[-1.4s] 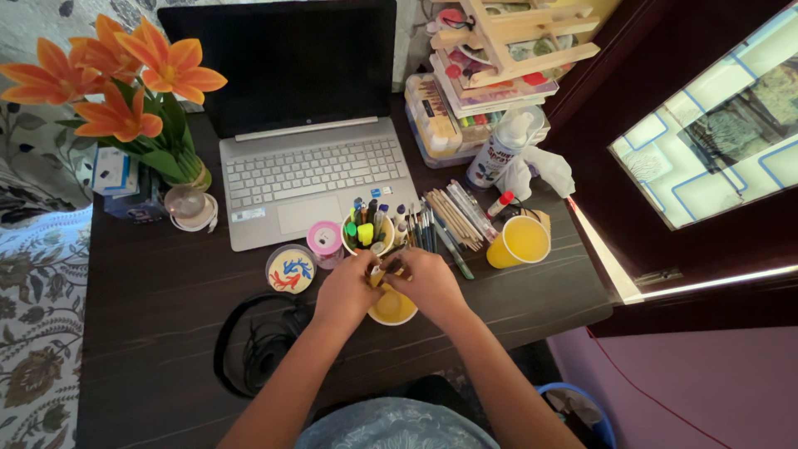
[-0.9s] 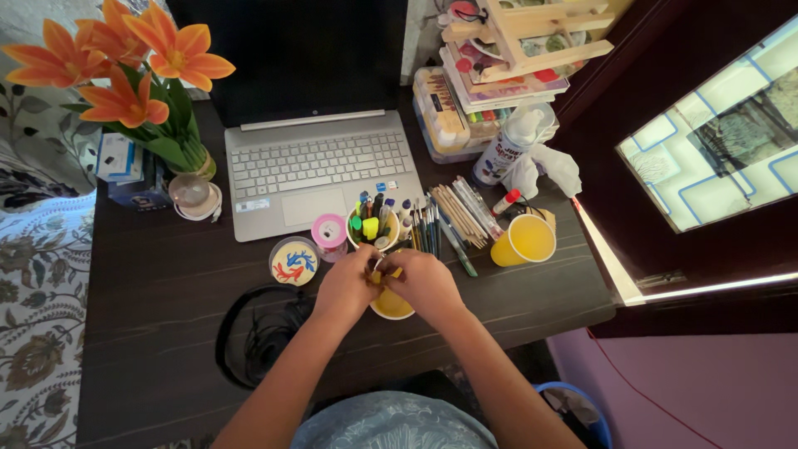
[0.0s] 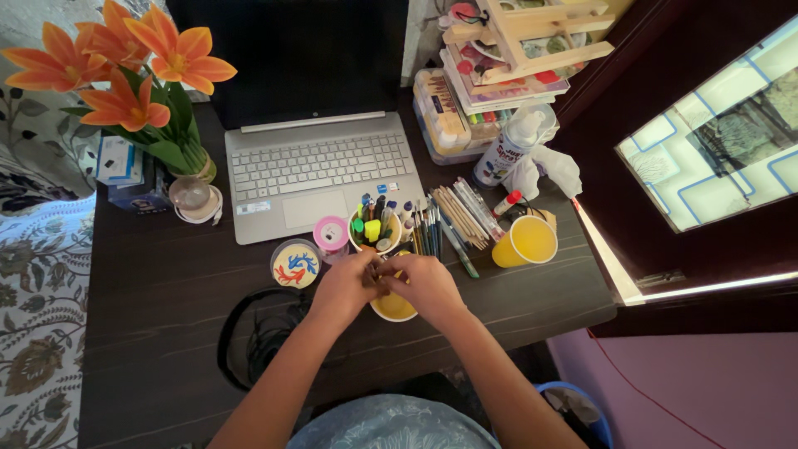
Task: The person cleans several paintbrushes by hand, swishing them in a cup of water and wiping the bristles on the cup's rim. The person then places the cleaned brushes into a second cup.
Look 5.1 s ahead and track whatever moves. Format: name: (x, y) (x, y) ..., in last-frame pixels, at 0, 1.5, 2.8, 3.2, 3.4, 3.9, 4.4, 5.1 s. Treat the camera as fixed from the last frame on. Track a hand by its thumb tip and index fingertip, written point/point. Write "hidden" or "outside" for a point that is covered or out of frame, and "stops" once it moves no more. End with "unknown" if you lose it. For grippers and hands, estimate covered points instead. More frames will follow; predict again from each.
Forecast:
left hand: (387, 293)/(378, 272) (379, 294)/(372, 275) (380, 291)/(375, 263) (382, 291)/(375, 265) (385, 295)/(379, 265) (391, 294)/(375, 275) (391, 302)/(371, 280) (388, 303)/(360, 270)
right hand: (387, 284)/(382, 272) (441, 250)/(454, 233) (390, 281)/(393, 267) (389, 283)/(391, 269) (389, 284)/(388, 268) (438, 252)/(440, 247) (436, 252)/(445, 245) (435, 258)/(448, 249)

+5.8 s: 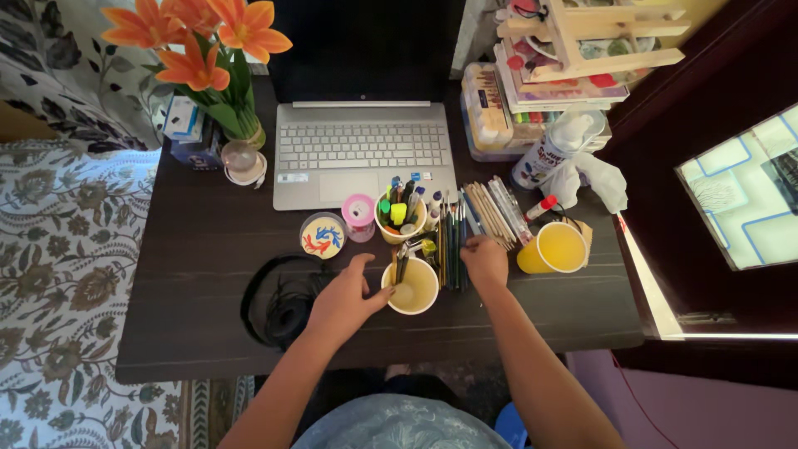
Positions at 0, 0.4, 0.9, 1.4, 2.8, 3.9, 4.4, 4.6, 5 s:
blue paintbrush: (463, 243) (468, 200) (436, 237) (420, 259) (406, 258) hidden hidden hidden hidden
left hand: (391, 294)/(370, 259) (390, 293)/(373, 266) (394, 289)/(382, 267) (394, 289)/(385, 267) (393, 291)/(384, 269) (394, 273)/(389, 268) (403, 266)/(400, 251) (406, 267)/(397, 262) (412, 268)/(402, 262)
right hand: (463, 251)/(469, 242) (456, 233)/(468, 199) (430, 251)/(436, 240) (418, 267)/(423, 255) (406, 269)/(403, 244) (413, 269)/(408, 251) (419, 264)/(417, 247) (420, 266)/(420, 251) (424, 268)/(422, 248)

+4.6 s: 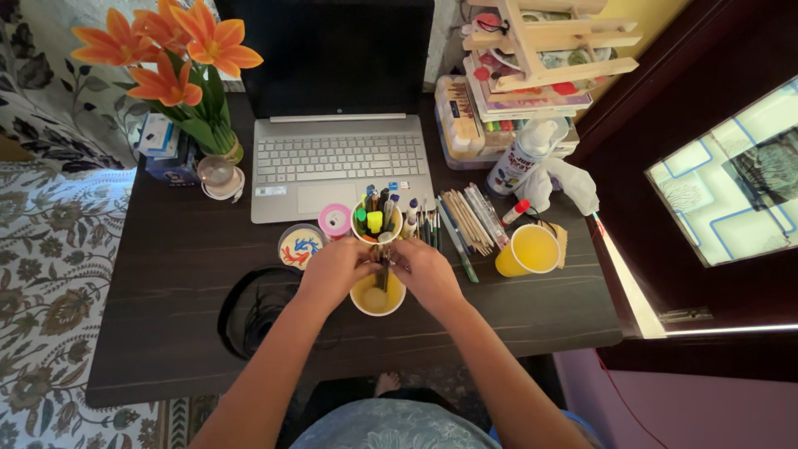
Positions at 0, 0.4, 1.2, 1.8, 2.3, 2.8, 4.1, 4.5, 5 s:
black paintbrush: hidden hidden hidden hidden hidden (440, 243) (422, 234) (395, 248) (398, 245)
left hand: (379, 270)/(371, 266) (385, 270)/(376, 265) (386, 279)/(376, 272) (386, 292)/(377, 280) (384, 292)/(374, 280) (385, 295)/(382, 274) (376, 285)/(374, 278) (381, 287)/(378, 272) (390, 280)/(380, 271)
right hand: (393, 269)/(393, 253) (397, 270)/(395, 251) (400, 277)/(399, 261) (390, 283)/(393, 269) (410, 251)/(413, 247) (439, 256)/(448, 242) (412, 249)/(413, 241) (389, 258)/(392, 249) (390, 255)/(391, 246)

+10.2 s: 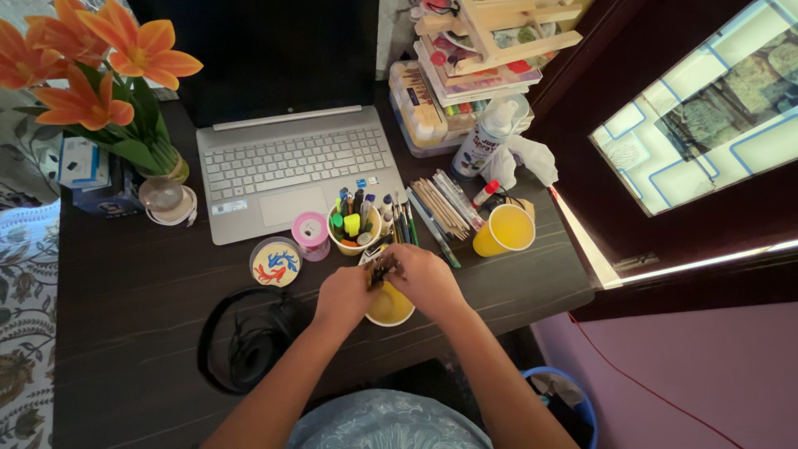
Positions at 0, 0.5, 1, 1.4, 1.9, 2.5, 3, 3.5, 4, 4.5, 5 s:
yellow paper cup: (389, 304) (389, 304) (389, 304) (389, 304) (389, 304) (389, 304) (393, 293) (390, 292) (393, 286) (389, 292) (389, 292)
left hand: (381, 285)/(372, 280) (389, 289)/(379, 273) (393, 290)/(384, 273) (390, 283)/(385, 267) (391, 282)/(386, 272) (387, 278)/(391, 259) (389, 278)/(392, 260) (390, 282)/(387, 257) (388, 285)/(382, 255) (388, 329)/(380, 274) (384, 317)/(376, 272)
right hand: (389, 275)/(387, 257) (392, 281)/(384, 253) (394, 284)/(383, 265) (392, 282)/(390, 261) (400, 276)/(403, 264) (412, 273)/(411, 266) (411, 272)/(409, 265) (403, 270)/(406, 264) (408, 270)/(413, 262) (405, 276)/(415, 265) (401, 273)/(412, 269)

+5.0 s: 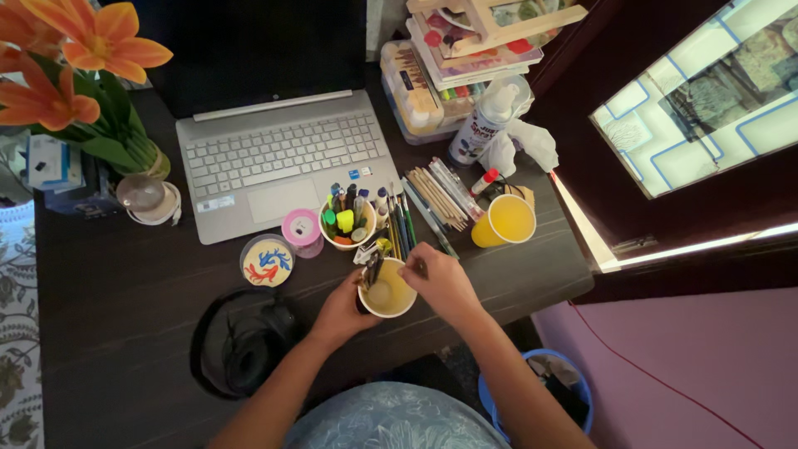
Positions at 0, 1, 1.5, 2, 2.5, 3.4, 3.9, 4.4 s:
bunch of paintbrushes: (372, 271) (383, 301) (383, 301) (381, 301) (384, 301) (376, 272) (379, 281) (388, 274)
right hand: (400, 272)/(411, 267) (400, 234)/(406, 218) (403, 236)/(408, 220) (401, 275)/(417, 275) (386, 292)/(384, 293) (368, 270)/(387, 275) (382, 264)/(402, 282) (405, 256)/(416, 237)

